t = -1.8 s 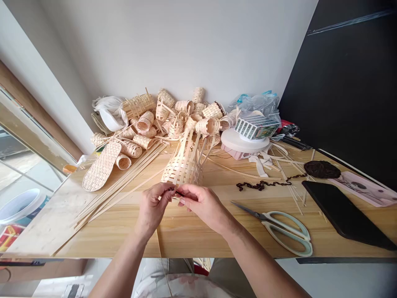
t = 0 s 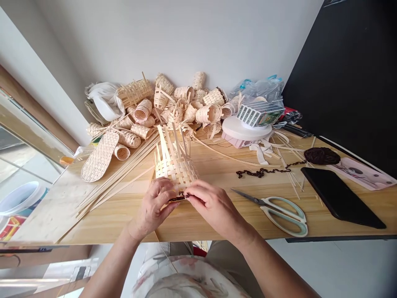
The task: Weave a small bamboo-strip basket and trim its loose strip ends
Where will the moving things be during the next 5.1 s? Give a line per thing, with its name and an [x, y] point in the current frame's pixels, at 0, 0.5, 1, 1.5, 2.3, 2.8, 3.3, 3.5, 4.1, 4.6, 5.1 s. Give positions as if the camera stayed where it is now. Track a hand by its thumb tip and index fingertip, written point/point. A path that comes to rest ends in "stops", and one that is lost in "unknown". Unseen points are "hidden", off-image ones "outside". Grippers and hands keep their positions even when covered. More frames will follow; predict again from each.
left hand: [175, 200]/[178, 196] [175, 202]/[175, 200] [173, 200]/[175, 198] [173, 198]/[176, 201] [175, 201]/[175, 202] [175, 201]/[175, 203] [184, 209]/[181, 192] [183, 206]/[182, 195] [173, 191]/[173, 195] [174, 192]/[174, 194] [175, 194]/[174, 198]
right hand: [190, 193]/[184, 198] [191, 194]/[185, 200] [189, 192]/[186, 201] [188, 194]/[185, 201] [188, 193]/[185, 202] [193, 201]/[188, 207] [181, 199]/[180, 198] [180, 200]/[182, 200] [184, 194]/[180, 193] [183, 190]/[177, 194] [181, 190]/[176, 196]

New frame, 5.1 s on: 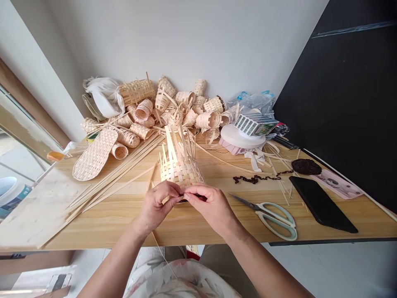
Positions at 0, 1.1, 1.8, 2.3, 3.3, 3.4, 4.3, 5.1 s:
left hand: [181, 196]/[179, 200] [190, 203]/[189, 189] [185, 198]/[187, 194] [182, 193]/[181, 194] [183, 193]/[181, 199] [183, 193]/[181, 198] [190, 203]/[192, 194] [201, 219]/[183, 191]
right hand: [186, 193]/[180, 198] [182, 193]/[178, 199] [188, 191]/[185, 206] [190, 194]/[189, 201] [189, 191]/[183, 194] [189, 191]/[184, 196] [200, 194]/[195, 204] [195, 192]/[195, 200]

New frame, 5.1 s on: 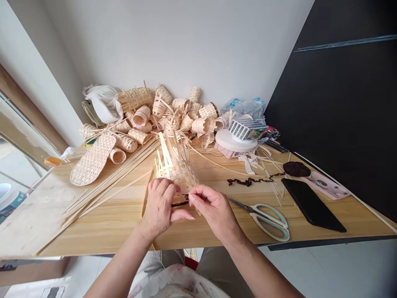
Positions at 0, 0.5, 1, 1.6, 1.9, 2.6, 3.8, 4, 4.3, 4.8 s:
unfinished woven bamboo basket: [176, 173] [174, 171] [174, 171] [175, 174] [173, 173] [172, 173] [173, 178] stops
short dark brown trim cord: [183, 203] [184, 205] [180, 205] [183, 196] [181, 199] [177, 205] stops
left hand: [195, 220]/[179, 194] [192, 189]/[180, 204] [181, 191]/[177, 200] [182, 203]/[173, 188] [191, 189]/[175, 205] [179, 195]/[177, 202] [170, 205]/[172, 210] stops
right hand: [190, 194]/[190, 202] [187, 194]/[186, 200] [186, 195]/[184, 201] [186, 193]/[186, 202] [185, 196]/[183, 203] [183, 197]/[183, 200] [188, 201]/[187, 215] [186, 201]/[187, 217] [184, 201]/[181, 208] [182, 202]/[181, 210]

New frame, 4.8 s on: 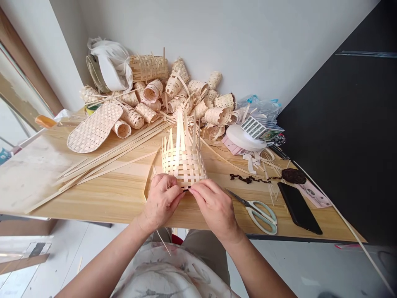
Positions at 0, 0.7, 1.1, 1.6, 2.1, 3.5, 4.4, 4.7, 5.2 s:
unfinished woven bamboo basket: [184, 162] [184, 162] [184, 163] [187, 164] [187, 162] [187, 156] [190, 155] [192, 150] [193, 156]
short dark brown trim cord: [186, 190] [186, 190] [187, 190] [186, 194] [187, 190] [191, 180] [203, 177] [208, 177] [208, 179]
left hand: [181, 188]/[181, 193] [181, 190]/[182, 192] [180, 190]/[182, 192] [181, 193]/[181, 195] [180, 188]/[180, 188] [181, 180]/[180, 181] [182, 183]/[189, 182] [186, 183]/[191, 181] [141, 168]/[143, 168]
right hand: [193, 185]/[190, 193] [195, 187]/[189, 192] [197, 188]/[189, 192] [193, 189]/[188, 195] [196, 191]/[190, 191] [193, 183]/[188, 182] [200, 183]/[195, 185] [201, 182]/[196, 179] [219, 194]/[215, 196]

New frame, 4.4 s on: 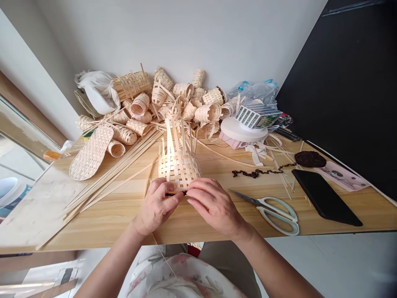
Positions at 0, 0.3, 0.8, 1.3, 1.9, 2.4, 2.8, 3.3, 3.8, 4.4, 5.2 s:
long flat bamboo strip: [154, 238] [154, 238] [154, 238] [112, 238] [249, 231] [211, 194] [221, 190] [299, 228] [275, 223] [283, 211] [304, 215]
short dark brown trim cord: [183, 193] [189, 191] [178, 199] [178, 199] [178, 199] [178, 199] [178, 199] [178, 199] [176, 190] [174, 192] [178, 191]
left hand: [176, 197]/[182, 194] [179, 195]/[184, 193] [133, 188]/[136, 187] [111, 199]/[110, 209] [243, 206]/[233, 214] [176, 197]/[176, 177] [193, 192]/[197, 192] [177, 196]/[169, 172] [178, 191]/[179, 173] stops
right hand: [190, 195]/[186, 198] [194, 192]/[186, 190] [209, 206]/[203, 209] [181, 220]/[182, 237] unknown

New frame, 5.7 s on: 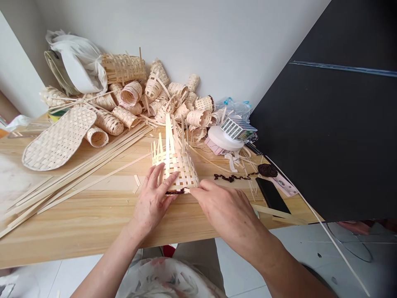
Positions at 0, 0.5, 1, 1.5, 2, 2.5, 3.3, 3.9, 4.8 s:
unfinished woven bamboo basket: [175, 167] [174, 167] [173, 167] [175, 165] [177, 164] [179, 162] [179, 162] [182, 162] [181, 171]
long flat bamboo strip: [276, 213] [273, 218] [277, 219] [299, 210] [270, 200] [285, 214] [282, 212] [218, 189] hidden
short dark brown trim cord: [179, 192] [176, 193] [184, 194] [189, 191] [188, 192] [193, 190] [191, 189] [196, 187] [188, 192]
left hand: [171, 190]/[177, 173] [172, 191]/[177, 173] [177, 191]/[183, 189] [179, 190]/[185, 189] [175, 192]/[183, 189] [178, 192]/[186, 189] [179, 191]/[185, 188] [177, 191]/[186, 188] [87, 227]/[96, 219]
right hand: [208, 198]/[201, 205] [205, 196]/[199, 205] [203, 187]/[198, 198] [210, 187]/[207, 198] [202, 191]/[199, 201] [209, 190]/[205, 199] [209, 189]/[203, 199] [233, 192]/[223, 200] [193, 165]/[183, 180]

